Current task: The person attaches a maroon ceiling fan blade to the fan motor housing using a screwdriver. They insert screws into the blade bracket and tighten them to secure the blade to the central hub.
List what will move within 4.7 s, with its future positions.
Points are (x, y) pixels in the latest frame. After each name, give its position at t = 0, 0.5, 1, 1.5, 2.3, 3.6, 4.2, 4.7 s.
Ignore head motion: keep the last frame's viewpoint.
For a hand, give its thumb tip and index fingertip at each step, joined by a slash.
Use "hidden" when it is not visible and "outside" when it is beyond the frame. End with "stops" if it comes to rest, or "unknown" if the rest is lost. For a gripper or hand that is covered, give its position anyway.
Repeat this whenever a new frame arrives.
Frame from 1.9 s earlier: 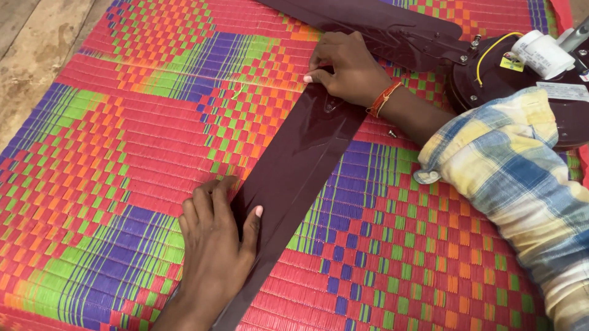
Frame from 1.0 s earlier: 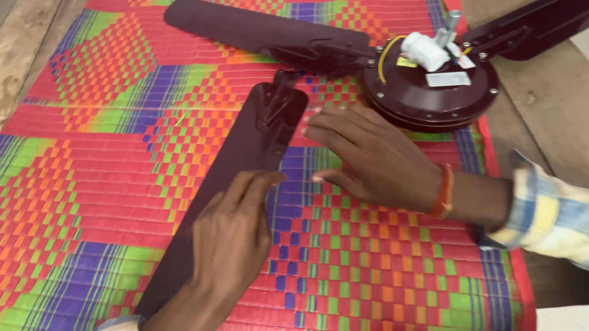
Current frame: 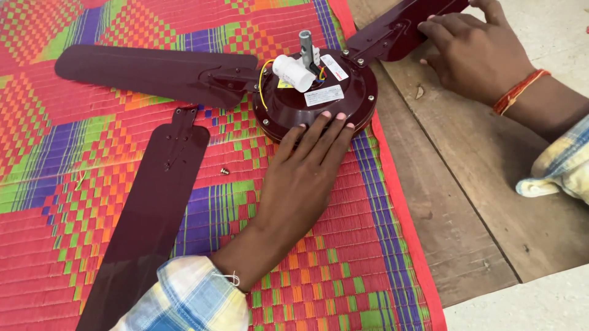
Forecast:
maroon ceiling fan motor with two attached blades: (315, 96) (308, 102) (307, 108) (283, 114) (288, 129) (284, 67) (303, 73) (305, 82)
small screwdriver with blue cap: hidden hidden hidden hidden hidden (312, 135) (383, 16) (385, 32)
left hand: (325, 163)/(345, 123) (289, 182)/(309, 135) (259, 190)/(270, 139) (279, 218)/(291, 182) (215, 279)/(230, 238) (319, 152)/(304, 99) (302, 154)/(270, 95) (301, 161)/(271, 98)
right hand: (426, 60)/(426, 23) (460, 93)/(457, 71) (445, 210)/(441, 174) (383, 247)/(390, 196) (309, 311)/(297, 266) (314, 151)/(314, 140) (386, 28)/(393, 30) (391, 42)/(395, 42)

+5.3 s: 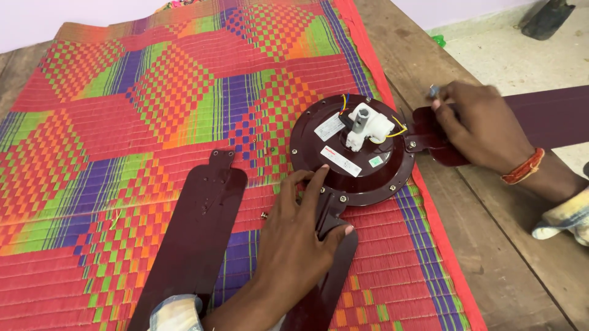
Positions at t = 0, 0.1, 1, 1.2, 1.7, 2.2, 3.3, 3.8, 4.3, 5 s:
small screwdriver with blue cap: (433, 94) (441, 84) (358, 178) (360, 178) (360, 178) (358, 179) (356, 183) (358, 182) (352, 182) (363, 191)
left hand: (349, 232)/(320, 165) (348, 230)/(320, 169) (363, 183)/(366, 167) (360, 184)/(365, 168) (358, 184)/(368, 166) (364, 187)/(366, 168) (371, 184)/(347, 183) (384, 189)/(343, 181) (355, 185)/(363, 179) (388, 200)/(355, 189)
right hand: (438, 103)/(435, 98) (438, 100)/(440, 98) (358, 193)/(359, 176) (361, 191)/(362, 175) (360, 189)/(362, 174) (355, 194)/(364, 181) (374, 182)/(354, 178) (370, 187)/(351, 178) (370, 186)/(361, 182) (364, 192)/(364, 187)

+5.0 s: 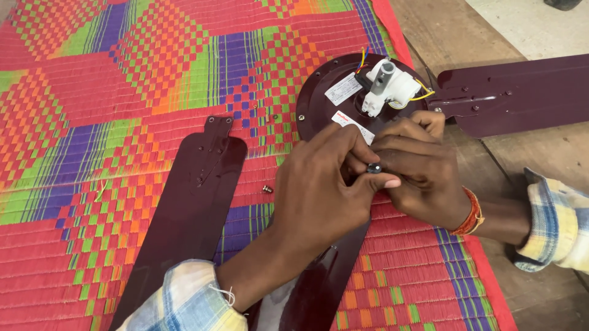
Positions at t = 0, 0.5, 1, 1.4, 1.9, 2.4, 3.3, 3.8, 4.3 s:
small screwdriver with blue cap: (373, 169) (372, 156) (365, 158) (359, 159) (368, 155) (364, 157) (362, 160) (368, 161) (367, 148)
left hand: (401, 181)/(364, 167) (370, 155)/(381, 145) (382, 167)/(366, 149) (385, 165)/(351, 155) (376, 155)/(368, 144) (374, 160)/(365, 152) (362, 165)/(376, 150) (353, 171)/(384, 147) (332, 171)/(379, 153)
right hand: (372, 170)/(373, 165) (377, 162)/(366, 158) (367, 167)/(370, 159) (361, 170)/(368, 156) (366, 161)/(368, 158) (358, 170)/(370, 157) (355, 171)/(368, 155) (359, 174)/(370, 160) (360, 168)/(366, 155)

